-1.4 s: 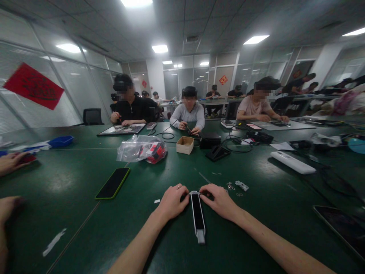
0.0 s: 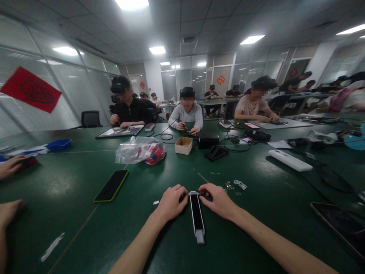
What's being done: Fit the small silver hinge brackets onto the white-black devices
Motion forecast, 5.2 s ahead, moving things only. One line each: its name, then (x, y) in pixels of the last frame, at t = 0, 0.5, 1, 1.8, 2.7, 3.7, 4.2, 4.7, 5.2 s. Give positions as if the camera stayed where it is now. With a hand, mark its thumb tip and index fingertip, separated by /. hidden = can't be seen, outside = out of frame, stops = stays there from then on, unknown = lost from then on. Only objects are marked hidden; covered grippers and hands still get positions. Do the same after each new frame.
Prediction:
small silver nut: hidden hidden hidden (226, 187) (204, 191) (201, 194) stops
right hand: (201, 197)/(198, 193) (201, 196)/(198, 190) (234, 185)/(230, 186) (228, 185)/(228, 188) (207, 190)/(204, 192) (202, 195)/(200, 194) stops

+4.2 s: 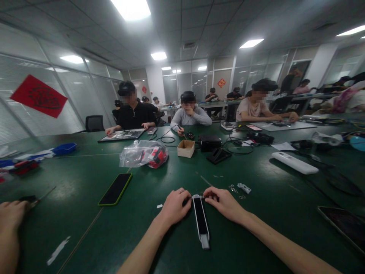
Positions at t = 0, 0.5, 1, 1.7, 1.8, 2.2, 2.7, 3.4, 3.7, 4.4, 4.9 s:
small silver hinge bracket: hidden hidden hidden hidden (240, 184) (241, 184) (238, 188) (202, 198) (202, 199) (189, 192) (188, 194)
left hand: (190, 200)/(191, 201) (190, 200)/(191, 201) (190, 200)/(191, 201) (190, 199)/(191, 201) (191, 199)/(191, 200) (191, 199)/(192, 200) (190, 200)/(191, 200) (202, 204)/(202, 201) (202, 204)/(201, 201) (188, 192)/(190, 189) (185, 194)/(190, 194)
right hand: (206, 199)/(203, 197) (205, 199)/(202, 197) (205, 199)/(201, 196) (212, 194)/(206, 188) (225, 186)/(220, 184) (246, 196)/(244, 199) (242, 198)/(241, 200) (204, 199)/(201, 201) (203, 201)/(200, 202) (207, 197)/(204, 197) (207, 198)/(204, 198)

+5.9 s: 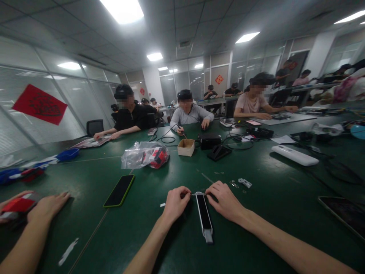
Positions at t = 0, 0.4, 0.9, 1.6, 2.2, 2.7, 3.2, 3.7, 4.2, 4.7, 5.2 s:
small silver washer: hidden hidden hidden hidden (241, 180) (240, 180) (237, 183) (209, 193) (203, 196) (191, 195) (192, 196)
left hand: (189, 194)/(192, 195) (189, 196)/(193, 195) (192, 196)/(194, 195) (194, 196)/(195, 195) (194, 196)/(195, 194) (194, 197)/(195, 196) (195, 197)/(195, 197) (195, 198)/(197, 193) (202, 201)/(205, 199) (188, 195)/(190, 196) (189, 197)/(191, 197)
right hand: (209, 194)/(206, 196) (209, 195)/(205, 196) (209, 194)/(205, 196) (225, 180)/(221, 178) (248, 191)/(247, 193) (244, 191)/(244, 191) (240, 184)/(243, 187) (212, 194)/(211, 197) (206, 198)/(204, 200) (210, 194)/(206, 193) (209, 194)/(206, 195)

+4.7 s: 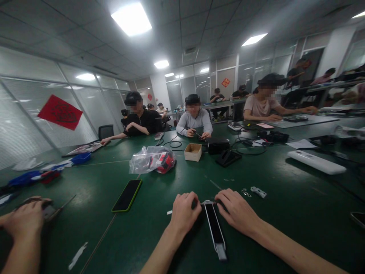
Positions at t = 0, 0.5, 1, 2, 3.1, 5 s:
left hand: (197, 202)/(198, 204) (197, 205)/(200, 205) (195, 204)/(199, 204) (199, 204)/(202, 205) (203, 205)/(206, 203) unknown
right hand: (220, 203)/(216, 202) (219, 203)/(216, 203) (219, 202)/(216, 204) (219, 202)/(216, 204) (219, 203)/(215, 203) (250, 192)/(251, 195)

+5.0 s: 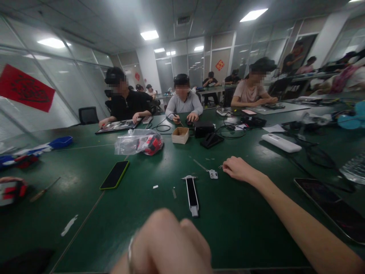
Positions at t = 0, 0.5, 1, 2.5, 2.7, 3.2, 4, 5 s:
small silver washer: (221, 167) (208, 164) (192, 179) (183, 176) stops
right hand: (225, 167)/(226, 170) (211, 165)/(208, 165) (196, 180)/(191, 181) (199, 177)/(196, 178) stops

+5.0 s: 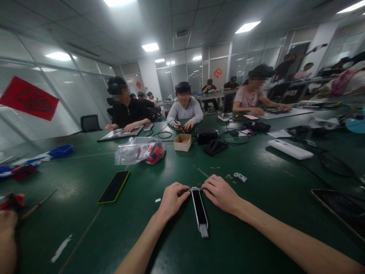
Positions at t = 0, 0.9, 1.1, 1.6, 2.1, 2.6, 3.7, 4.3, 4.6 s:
small silver nut: hidden hidden hidden hidden (230, 176) (229, 177) (228, 175) (201, 193) (200, 194)
left hand: (189, 192)/(191, 189) (189, 192)/(191, 190) (189, 192)/(191, 190) (189, 191)/(191, 190) (189, 192)/(191, 190) (189, 192)/(190, 190) (190, 191)/(189, 189) (201, 200)/(201, 198) (199, 198)/(199, 200)
right hand: (205, 189)/(202, 190) (204, 190)/(202, 189) (206, 186)/(204, 186) (233, 174)/(232, 176) (231, 176)/(233, 179) (230, 175)/(233, 177) (229, 172)/(232, 173) (204, 194)/(202, 198) (204, 195)/(203, 200)

